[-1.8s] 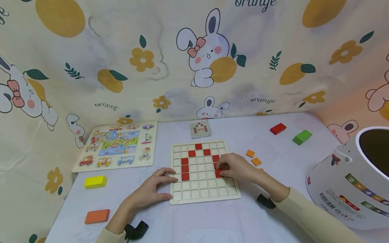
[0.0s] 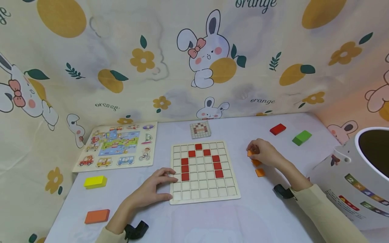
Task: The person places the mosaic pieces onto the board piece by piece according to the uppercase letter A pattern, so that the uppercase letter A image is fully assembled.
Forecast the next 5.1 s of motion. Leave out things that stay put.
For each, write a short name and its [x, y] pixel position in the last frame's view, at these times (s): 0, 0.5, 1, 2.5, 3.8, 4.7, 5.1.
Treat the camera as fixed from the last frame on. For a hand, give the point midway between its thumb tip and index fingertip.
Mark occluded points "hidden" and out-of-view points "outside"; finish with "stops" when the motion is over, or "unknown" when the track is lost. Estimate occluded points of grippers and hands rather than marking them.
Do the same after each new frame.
orange square mosaic tile: [250, 153] [227, 154] [194, 166] stops
orange square mosaic tile: [257, 163] [257, 163] [257, 163] [257, 163] [237, 159] [201, 167] [201, 167]
right hand: [252, 154] [230, 153] [196, 164] [258, 158] [238, 159] [203, 167] [203, 166]

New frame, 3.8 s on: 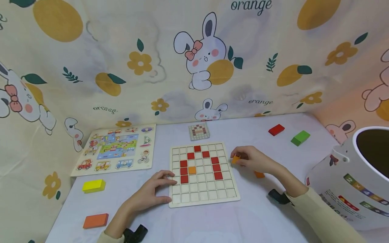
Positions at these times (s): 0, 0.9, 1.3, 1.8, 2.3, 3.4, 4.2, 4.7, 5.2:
orange square mosaic tile: [235, 160] [200, 169] stops
orange square mosaic tile: [260, 175] [260, 175] [260, 175] [260, 175] [260, 175] [258, 176] [225, 167] [207, 167] [208, 167]
right hand: [237, 161] [202, 169] [202, 168] [204, 167] [250, 171] [258, 179] [226, 167] [209, 168] [209, 167]

